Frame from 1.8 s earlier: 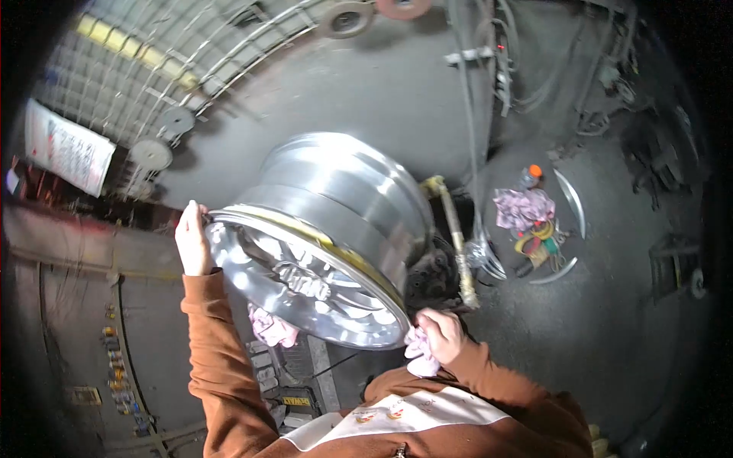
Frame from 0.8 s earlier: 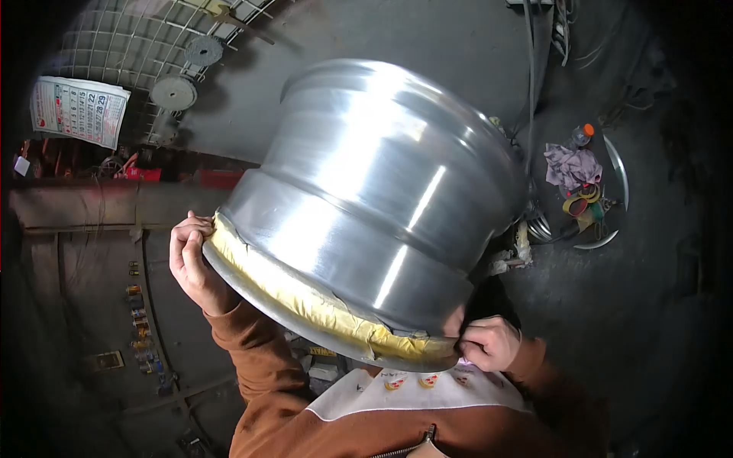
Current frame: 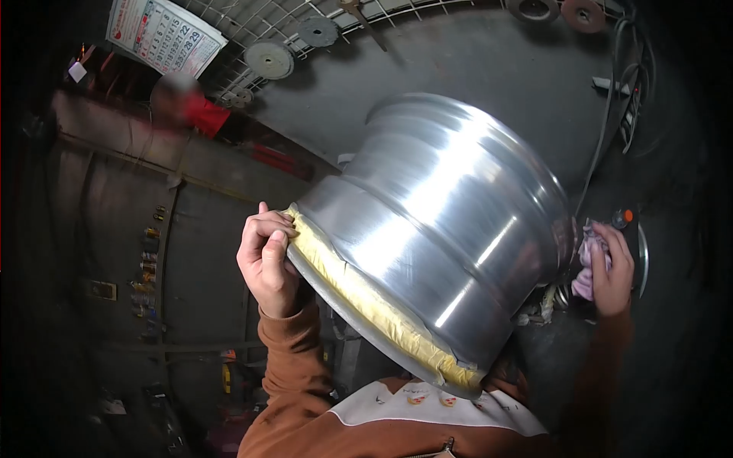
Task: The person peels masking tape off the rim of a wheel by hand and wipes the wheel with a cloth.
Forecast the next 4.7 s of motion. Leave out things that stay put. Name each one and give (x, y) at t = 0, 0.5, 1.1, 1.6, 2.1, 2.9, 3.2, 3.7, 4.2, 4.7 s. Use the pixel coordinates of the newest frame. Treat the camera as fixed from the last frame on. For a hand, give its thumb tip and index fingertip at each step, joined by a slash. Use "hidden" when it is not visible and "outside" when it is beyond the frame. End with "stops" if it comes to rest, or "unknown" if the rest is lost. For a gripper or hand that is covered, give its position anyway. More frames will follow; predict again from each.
polished alloy wheel: (433, 238) (429, 238) (436, 247) (375, 227) (354, 247) (347, 258) (364, 261) (361, 266) (370, 256) (367, 258)
yellow masking tape: (372, 307) (388, 289) (398, 250) (317, 224) (302, 234) (285, 251) (288, 260) (296, 264) (282, 275) (290, 262)
small pink cloth: (589, 266) (571, 268) (568, 301) (449, 360) hidden hidden hidden hidden hidden hidden
left hand: (279, 233)/(287, 235) (280, 224)/(286, 234) (248, 164)/(263, 175) (271, 101)/(287, 118) (277, 134)/(288, 152) (291, 297)/(281, 290) (291, 292)/(283, 293) (299, 336)/(296, 336) (278, 299)/(275, 295) (287, 291)/(282, 291)
right hand: (598, 244)/(596, 233) (579, 195)/(552, 208) (601, 218)/(580, 221) (501, 320)/(492, 296) (442, 350)/(448, 328) (434, 348)/(436, 323) (427, 347)/(430, 327) (427, 344)/(432, 328) (438, 338)/(441, 322) (433, 342)/(438, 324)

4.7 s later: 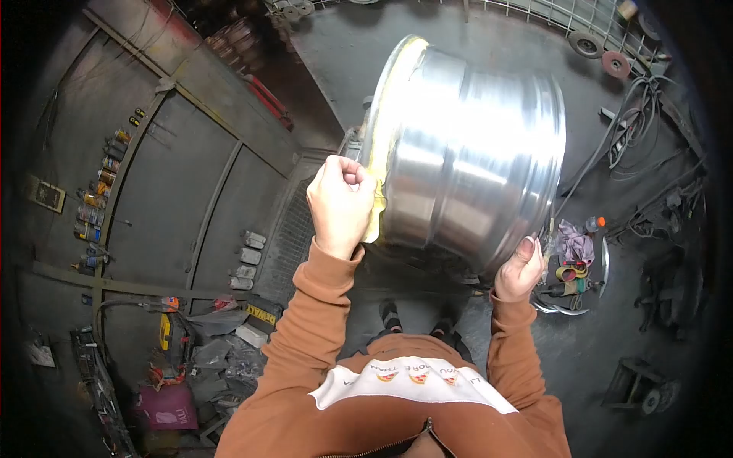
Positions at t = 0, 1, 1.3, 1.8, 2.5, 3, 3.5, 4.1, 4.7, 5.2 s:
yellow masking tape: (387, 137) (384, 149) (382, 151) (385, 156) (386, 151) (385, 150) (379, 147) (379, 138) (377, 162) (383, 132)
left hand: (364, 173)/(358, 172) (326, 217)/(339, 229) (371, 219)/(371, 234) (372, 234)/(373, 240) (372, 235)/(371, 241) (361, 238)/(367, 239) (281, 225)/(289, 232) (382, 215)/(367, 216) (363, 214)/(357, 217) (308, 162)/(297, 161)

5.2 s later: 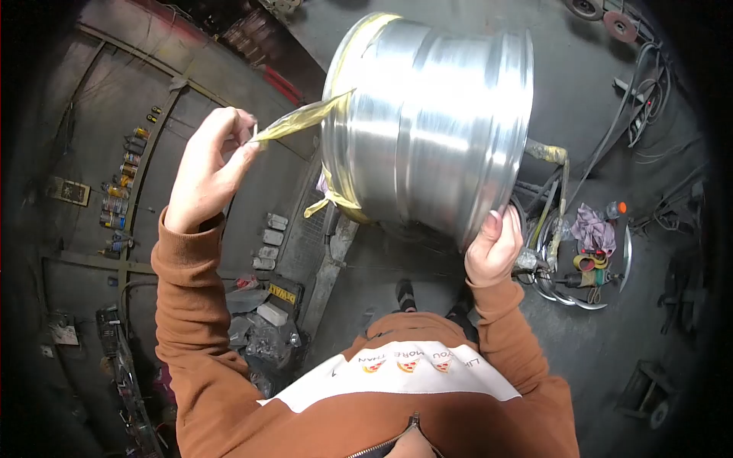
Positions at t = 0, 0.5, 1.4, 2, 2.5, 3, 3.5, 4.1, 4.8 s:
polished alloy wheel: (428, 126) (427, 128) (431, 122) (436, 134) (434, 140) (466, 127) (441, 131) (430, 134) (461, 127)
yellow masking tape: (321, 110) (319, 7) (343, 94) (330, 119) (341, 151) (346, 149) (356, 247) (382, 285) (404, 238)
small pink cloth: hidden hidden hidden (462, 276) (463, 276) (468, 305) (464, 298) (528, 216) (465, 289)
left hand: (252, 146)/(242, 146) outside (184, 193)/(174, 185) (330, 180)/(323, 184) (319, 199)/(319, 207) (344, 214)/(351, 223) (337, 297)/(339, 301) (335, 366)/(334, 368) (398, 236)/(394, 229)
right hand: (490, 210)/(489, 214) (492, 210)/(487, 212) (495, 213)/(490, 202) (505, 209)/(498, 195) (504, 203)/(498, 193) (468, 256)/(476, 248) (461, 244)/(470, 245) (517, 79)/(507, 100) (469, 248)/(476, 251)

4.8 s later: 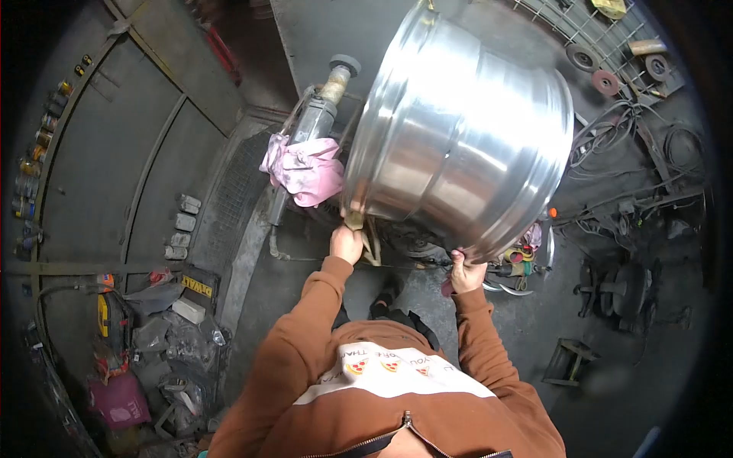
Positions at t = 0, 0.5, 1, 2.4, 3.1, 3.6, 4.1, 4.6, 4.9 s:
yellow masking tape: (364, 231) (337, 254) (306, 263) (317, 272) (374, 249) (283, 329) (262, 296) (396, 192) (396, 194)
small pink cloth: (448, 285) (494, 277) (531, 249) (534, 241) (459, 293) (563, 179) (535, 244) (476, 279) (463, 280)
left hand: (359, 229)/(352, 221) (314, 312)/(310, 311) (291, 320)/(276, 306) (291, 324)/(284, 326) (362, 229)/(358, 218) (272, 376)/(262, 362) (261, 308)/(249, 307) (423, 225)/(415, 214) (415, 219)/(404, 213)
right hand: (454, 248)/(456, 250) (522, 191)/(507, 207) (565, 193)/(533, 188) (559, 152)/(531, 162) (472, 241)/(472, 240) (550, 86)/(539, 100) (552, 171)/(534, 175) (504, 227)/(493, 234) (490, 236)/(478, 235)

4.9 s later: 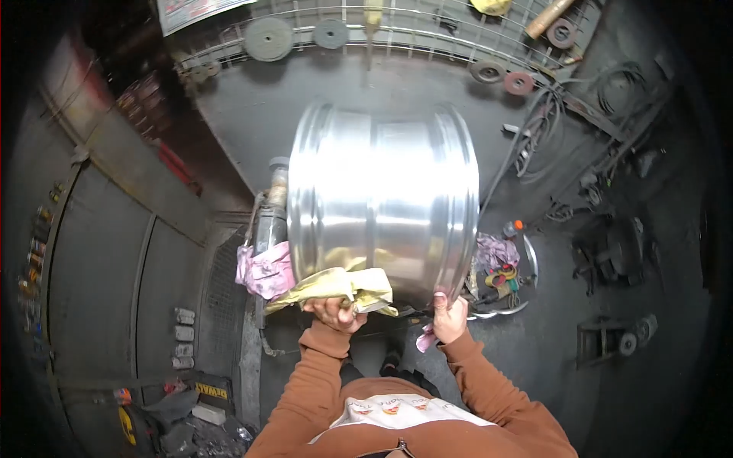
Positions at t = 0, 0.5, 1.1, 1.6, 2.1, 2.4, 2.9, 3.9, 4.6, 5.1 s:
yellow masking tape: (341, 287) (338, 327) (434, 456) (534, 450) (572, 425) (595, 388) (608, 362) (616, 348) (616, 318) (630, 246)
small pink cloth: (426, 337) (452, 385) (492, 440) outside (563, 444) (589, 410) (601, 380) (618, 358) (614, 333) (613, 286)
left hand: (365, 302)/(353, 301) (338, 345)/(338, 332) outside/(443, 451) (523, 453)/(515, 454) (578, 407)/(575, 409) (601, 373)/(601, 370) (610, 354)/(611, 350) unknown
right hand: (435, 293)/(430, 293) (446, 347)/(458, 348) outside/(438, 440) (537, 450)/(537, 444) (570, 426)/(576, 409) (594, 388)/(590, 378) (605, 358)/(600, 354) (615, 349)/(617, 340) (618, 316)/(614, 313) (637, 242)/(631, 241)

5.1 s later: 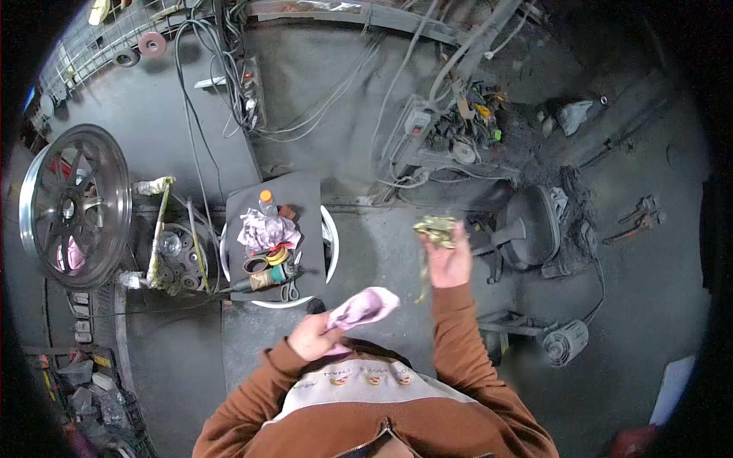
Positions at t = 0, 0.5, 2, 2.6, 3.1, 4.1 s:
yellow masking tape: (436, 231) (355, 248) (413, 167) (437, 208) (459, 205) (485, 202)
small pink cloth: (360, 311) (350, 259) (391, 225) (405, 239) (407, 243) (354, 296)
left hand: (347, 327)/(351, 324) (371, 263)/(347, 246) (391, 227)/(381, 230) (410, 241)/(398, 243) (412, 244)/(404, 241) (352, 309)/(349, 292)
right hand: (461, 224)/(444, 221) (352, 233)/(348, 233) (416, 152)/(405, 153) (438, 215)/(431, 204) (474, 247)/(459, 236) (487, 215)/(489, 206)

